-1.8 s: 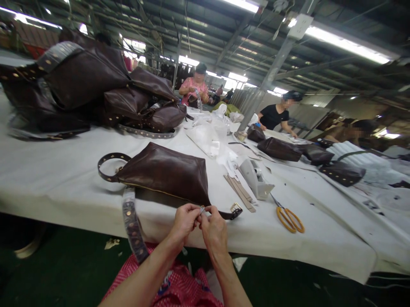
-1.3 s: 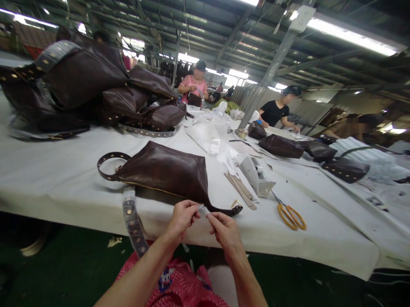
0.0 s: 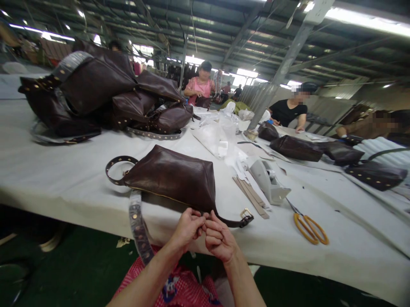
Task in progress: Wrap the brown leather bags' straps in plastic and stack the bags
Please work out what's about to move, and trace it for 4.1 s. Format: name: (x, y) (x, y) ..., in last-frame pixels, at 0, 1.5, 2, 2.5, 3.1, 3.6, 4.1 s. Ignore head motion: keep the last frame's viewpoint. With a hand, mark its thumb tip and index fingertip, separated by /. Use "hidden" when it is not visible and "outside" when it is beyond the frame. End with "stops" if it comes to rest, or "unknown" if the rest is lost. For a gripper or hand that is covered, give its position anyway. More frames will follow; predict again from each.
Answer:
brown leather bag with studded strap: (174, 177) (199, 174) (191, 175) (195, 172) (185, 160) (189, 161) (189, 161)
left hand: (209, 215)/(199, 216) (138, 154)/(137, 152) (135, 192)/(147, 183) (118, 136)/(127, 139) (137, 158)/(143, 154) (237, 238)/(238, 231) (224, 247)/(228, 230)

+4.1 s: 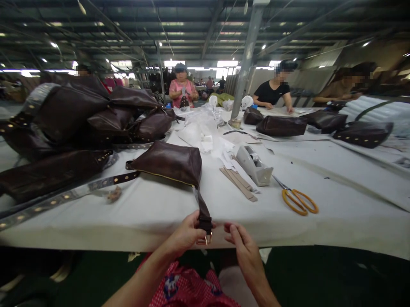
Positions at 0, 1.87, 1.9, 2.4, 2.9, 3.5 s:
clear plastic sleeve: hidden (218, 146) (218, 146) (215, 152) (180, 200) (142, 274)
right hand: (227, 227)/(224, 225) (217, 154)/(216, 156) (216, 154)/(216, 156) (217, 147)/(217, 150) (188, 217)/(183, 218) (194, 238)/(198, 236)

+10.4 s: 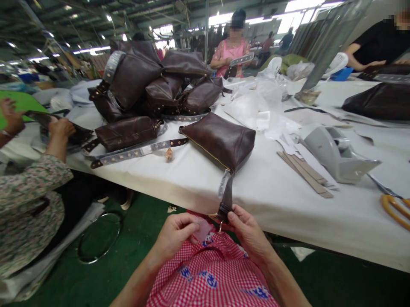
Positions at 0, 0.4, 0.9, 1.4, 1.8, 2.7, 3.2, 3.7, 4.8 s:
clear plastic sleeve: (202, 229) (206, 232) (211, 239) (210, 238) (207, 233) (207, 231) (206, 229) (206, 227) (211, 230)
left hand: (201, 226)/(201, 231) (205, 233)/(199, 236) (211, 239)/(207, 242) (212, 235)/(210, 242) (212, 226)/(216, 230) (212, 221)/(216, 221) (212, 219)/(216, 219) (213, 213)/(217, 210) (222, 215)/(223, 204)
right hand: (227, 212)/(221, 210) (231, 211)/(226, 211) (227, 213)/(224, 212) (223, 213)/(224, 211) (221, 212)/(222, 209) (225, 207)/(218, 210) (224, 207)/(220, 212) (223, 206)/(225, 213) (226, 217)/(225, 221)

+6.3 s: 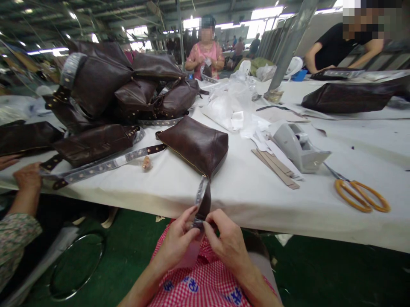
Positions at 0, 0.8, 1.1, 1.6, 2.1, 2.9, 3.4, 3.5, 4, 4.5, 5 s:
clear plastic sleeve: (192, 246) (182, 249) (182, 247) (185, 251) (188, 257) (191, 251) (191, 244) (190, 244) (193, 245) (194, 245) (194, 242)
left hand: (200, 231)/(199, 207) (192, 221)/(194, 205) (194, 216)/(195, 203) (199, 213)/(199, 213) (203, 216)/(201, 215) (203, 219)/(203, 215) (196, 216)/(202, 213) (193, 212)/(198, 210) (190, 216)/(192, 221) (197, 218)/(198, 222) (198, 212)/(197, 218)
right hand: (209, 221)/(209, 226) (200, 205)/(202, 211) (198, 207)/(202, 211) (209, 215)/(210, 219) (212, 229)/(207, 233) (213, 223)/(210, 230) (213, 218)/(210, 225) (213, 218)/(209, 225) (215, 220)/(211, 226) stops

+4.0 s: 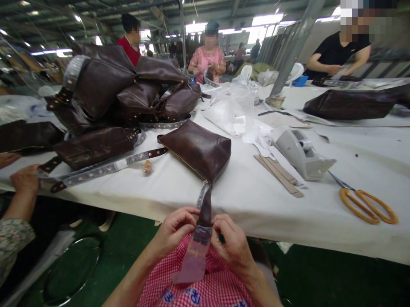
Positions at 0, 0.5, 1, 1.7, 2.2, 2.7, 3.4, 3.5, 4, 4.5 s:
clear plastic sleeve: (195, 257) (197, 257) (196, 254) (196, 252) (198, 250) (199, 251) (205, 250) (209, 251) (220, 252) (214, 254)
left hand: (192, 225)/(194, 231) (199, 228)/(200, 232) (200, 221)/(199, 228) (202, 218)/(202, 225) (204, 216)/(204, 225) (204, 217)/(203, 225) (203, 213)/(200, 219) (205, 213)/(201, 220) (207, 216)/(204, 221) (209, 217)/(207, 225)
right hand: (218, 229)/(214, 237) (219, 228)/(216, 236) (219, 228)/(217, 235) (219, 227)/(216, 233) (219, 226)/(216, 230) (220, 225)/(218, 229) (220, 223)/(222, 220) (220, 225)/(223, 219) (222, 225)/(225, 220) (225, 225)/(224, 215)

